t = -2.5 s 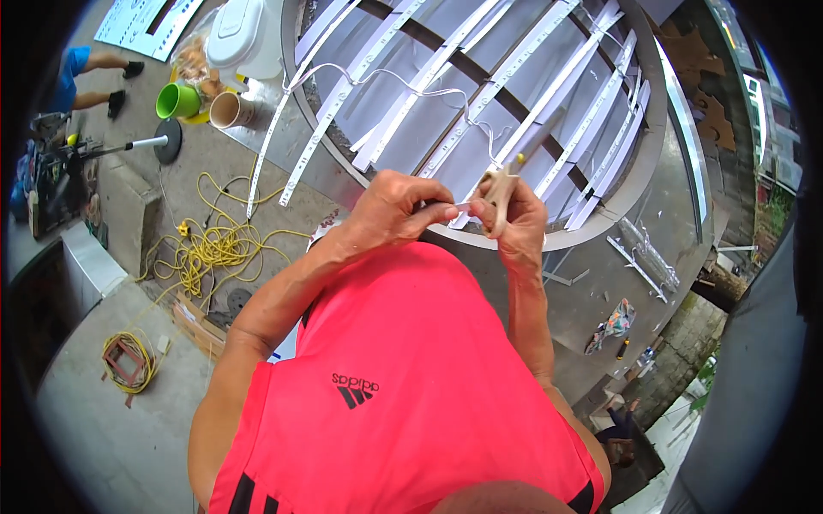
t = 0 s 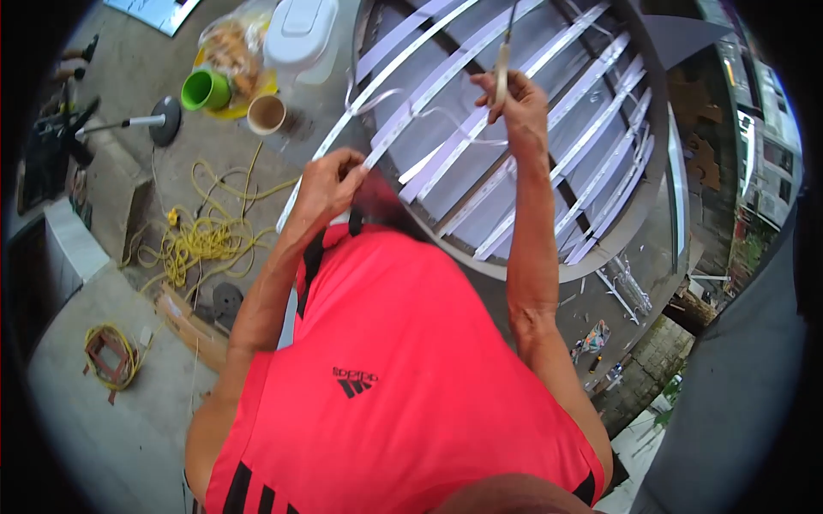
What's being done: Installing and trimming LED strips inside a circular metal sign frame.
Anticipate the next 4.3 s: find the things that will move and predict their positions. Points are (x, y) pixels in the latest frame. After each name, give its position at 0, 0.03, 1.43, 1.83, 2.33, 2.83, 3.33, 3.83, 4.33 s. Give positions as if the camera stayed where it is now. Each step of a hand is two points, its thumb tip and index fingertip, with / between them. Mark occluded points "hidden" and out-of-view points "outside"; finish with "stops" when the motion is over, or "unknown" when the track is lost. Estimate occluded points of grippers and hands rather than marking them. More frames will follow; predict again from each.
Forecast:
cream-handled scissors: (503, 64) (503, 66) (414, 167) (414, 166) (413, 166) (413, 165) (414, 168) (453, 191) (508, 187)
long white LED strip: (431, 87) (423, 92) (436, 78) (436, 80) (439, 76) (438, 77) (437, 81) (459, 62) (459, 62)
short LED strip offcut: hidden hidden hidden hidden hidden hidden hidden (352, 203) (341, 173)
left hand: (368, 168)/(365, 164) (364, 167)/(363, 161) (365, 150)/(367, 150) (367, 149)/(373, 142) (367, 151)/(373, 144) (367, 151)/(373, 143) (368, 153)/(374, 147) (351, 209)/(354, 209) (333, 154)/(331, 153)
right hand: (490, 72)/(492, 70) (488, 76)/(489, 72) (422, 186)/(423, 192) (423, 186)/(420, 189) (421, 188)/(420, 192) (421, 188)/(424, 190) (421, 194)/(427, 194) (455, 219)/(455, 211) (496, 214)/(493, 204)

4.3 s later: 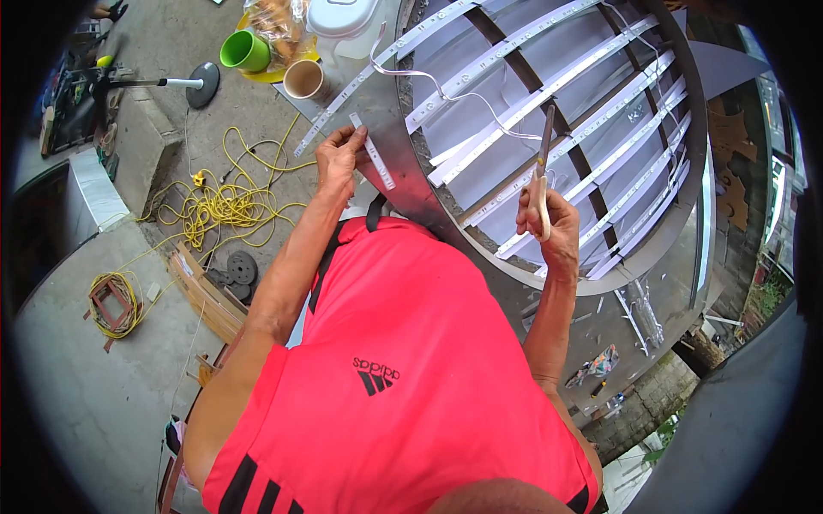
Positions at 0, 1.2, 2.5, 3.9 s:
cream-handled scissors: (540, 182) (502, 134) (476, 105) (470, 105)
long white LED strip: (431, 26) (471, 7) (461, 13) (478, 4)
short LED strip offcut: (372, 150) (398, 138) stops
left hand: (365, 129)/(364, 129) (385, 69)/(383, 69) (381, 68)/(378, 73) (377, 65)/(376, 74)
right hand: (525, 209)/(523, 200) (492, 157)/(491, 156) (479, 128)/(481, 137) (473, 126)/(473, 137)

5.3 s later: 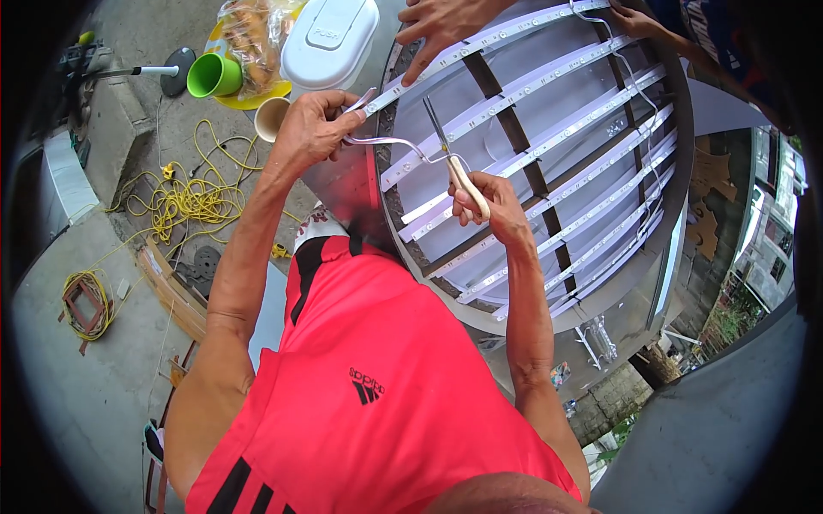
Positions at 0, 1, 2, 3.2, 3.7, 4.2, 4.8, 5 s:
cream-handled scissors: (453, 162) (426, 134) (428, 134) (468, 153) (451, 237) (453, 280) (435, 275) (437, 285)
long white LED strip: (469, 46) (464, 48) (464, 54) (488, 102) stops
LED strip piece with wire stubs: hidden hidden hidden (343, 146) (358, 118) (375, 103) (377, 140) (391, 133)
left hand: (364, 113)/(364, 107) (367, 113)/(368, 101) (366, 116)/(371, 107) (359, 135)/(366, 121) (352, 133)/(328, 96) (384, 139)/(401, 119) (400, 149)/(405, 141) (412, 147)/(422, 136)
right hand: (456, 193)/(454, 196) (434, 164)/(434, 171) (435, 163)/(436, 170) (456, 185)/(452, 175) (447, 272)/(437, 251) (448, 313)/(434, 297) (420, 300)/(408, 286) (420, 307)/(408, 290)

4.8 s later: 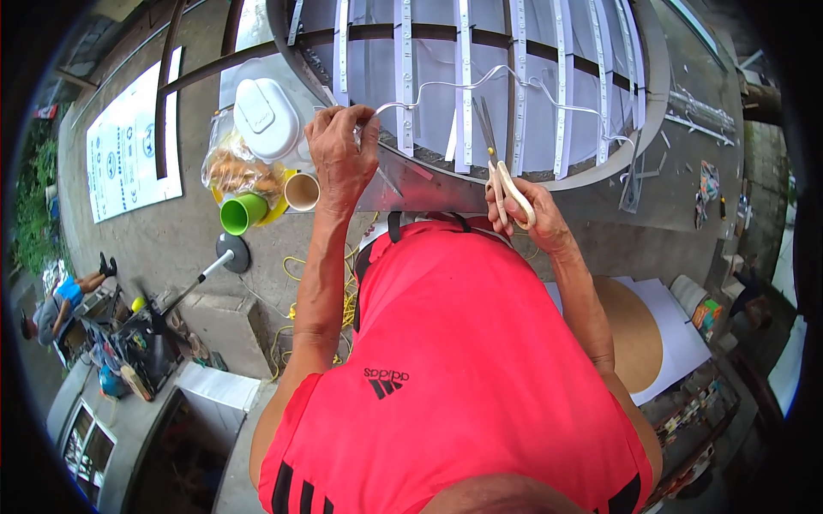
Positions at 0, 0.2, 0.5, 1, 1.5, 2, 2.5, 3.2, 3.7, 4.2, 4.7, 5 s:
cream-handled scissors: (498, 170) (508, 175) (517, 171) (520, 164) (456, 177) (398, 143) (397, 141) (402, 156) (452, 173) (644, 217) (702, 181) (606, 65)
LED strip piece with wire stubs: (356, 132) (351, 118) (352, 119) (357, 121) (358, 112) (364, 115) (368, 115) (361, 119) (427, 159) (671, 202) (692, 183) (602, 71)
left hand: (376, 122)/(371, 114) (374, 111)/(368, 99) (376, 105)/(373, 92) (373, 116)/(369, 101) (367, 104)/(360, 105) (372, 111)/(368, 112) (374, 113)/(370, 113) (365, 126)/(363, 122) (440, 210)/(444, 195) (662, 213)/(678, 189) (661, 195)/(655, 164) (594, 120)/(584, 78)
right hand: (505, 196)/(492, 199) (511, 203)/(495, 202) (521, 198)/(503, 196) (526, 190)/(507, 188) (477, 190)/(461, 211) (404, 151)/(405, 183) (399, 146)/(405, 179) (401, 188)/(406, 187) (428, 224)/(429, 196) (616, 226)/(624, 209) (689, 194)/(680, 179) (595, 87)/(586, 80)

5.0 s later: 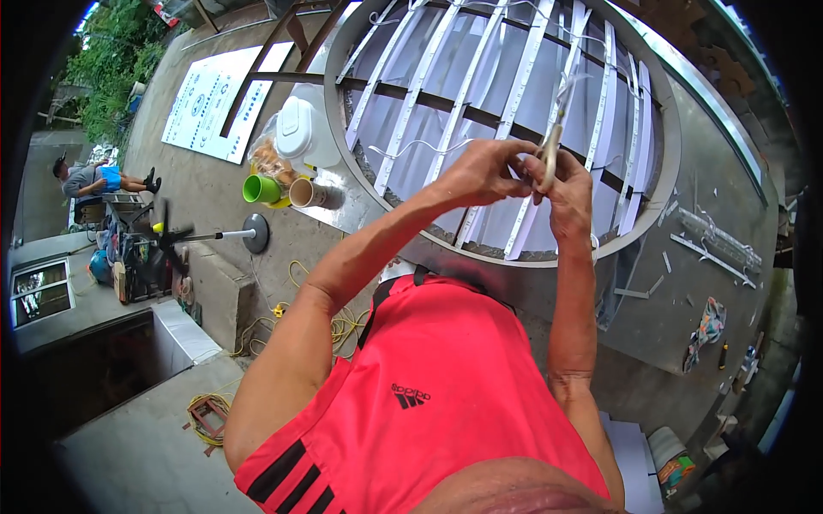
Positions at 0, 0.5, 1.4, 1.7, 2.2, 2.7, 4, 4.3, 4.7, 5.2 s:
cream-handled scissors: (553, 141) (496, 68) (590, 153) (699, 276) (654, 295) (620, 296) (657, 304) (664, 307) (664, 307) (658, 294)
LED strip piece with wire stubs: (550, 148) (368, 40) (387, 11) (434, 6) (519, 95) (608, 275) (636, 299) stops
LED strip piece with attached wire: hidden hidden (566, 234) (625, 285) (567, 281) (567, 281) (542, 251) (554, 233) (545, 231) (538, 221)
left hand: (530, 194)/(535, 155) (371, 43)/(371, 44) (375, 28)/(381, 30) (412, 31)/(423, 29) (511, 124)/(521, 117) (602, 288)/(605, 277) (561, 240)/(551, 215) (561, 240)/(548, 212) (548, 237)/(544, 219) (540, 238)/(540, 236)
right hand: (531, 159)/(534, 156) (487, 83)/(494, 94) (570, 172)/(572, 172) (682, 291)/(676, 273) (642, 302)/(638, 307) (617, 299)/(618, 301) (654, 311)/(659, 307) (655, 284)/(658, 277) (610, 236)/(603, 228) (653, 300)/(660, 294)

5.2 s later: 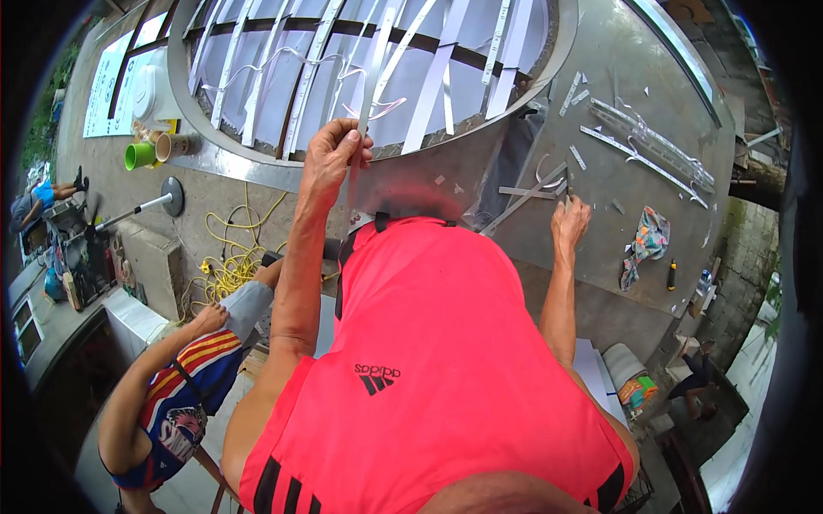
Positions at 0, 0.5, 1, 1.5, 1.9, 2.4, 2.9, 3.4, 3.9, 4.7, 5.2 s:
cream-handled scissors: (568, 195) (571, 203) (570, 202) (571, 205) (569, 208) (588, 169) (565, 162) (583, 124) (485, 85) (475, 91) (479, 94)
LED strip piece with attached wire: (365, 113) (409, 119) (423, 129) (461, 150) (452, 151) (449, 160) (463, 154) (463, 155) (470, 152) stops
left hand: (360, 130)/(366, 129) (402, 132)/(402, 121) (416, 148)/(412, 129) (457, 162)/(452, 147) (451, 161)/(446, 146) (450, 169)/(445, 145) (466, 163)/(461, 143) (459, 172)/(459, 145) (463, 171)/(464, 141) stops
right hand: (563, 202)/(573, 195) (547, 203)/(553, 196) (561, 215)/(568, 210) (567, 220)/(576, 215) (565, 223)/(576, 215) (579, 191)/(579, 177) (561, 180)/(563, 177) (598, 152)/(590, 129) (513, 84)/(527, 65) (499, 90)/(509, 70) (501, 92)/(507, 68)

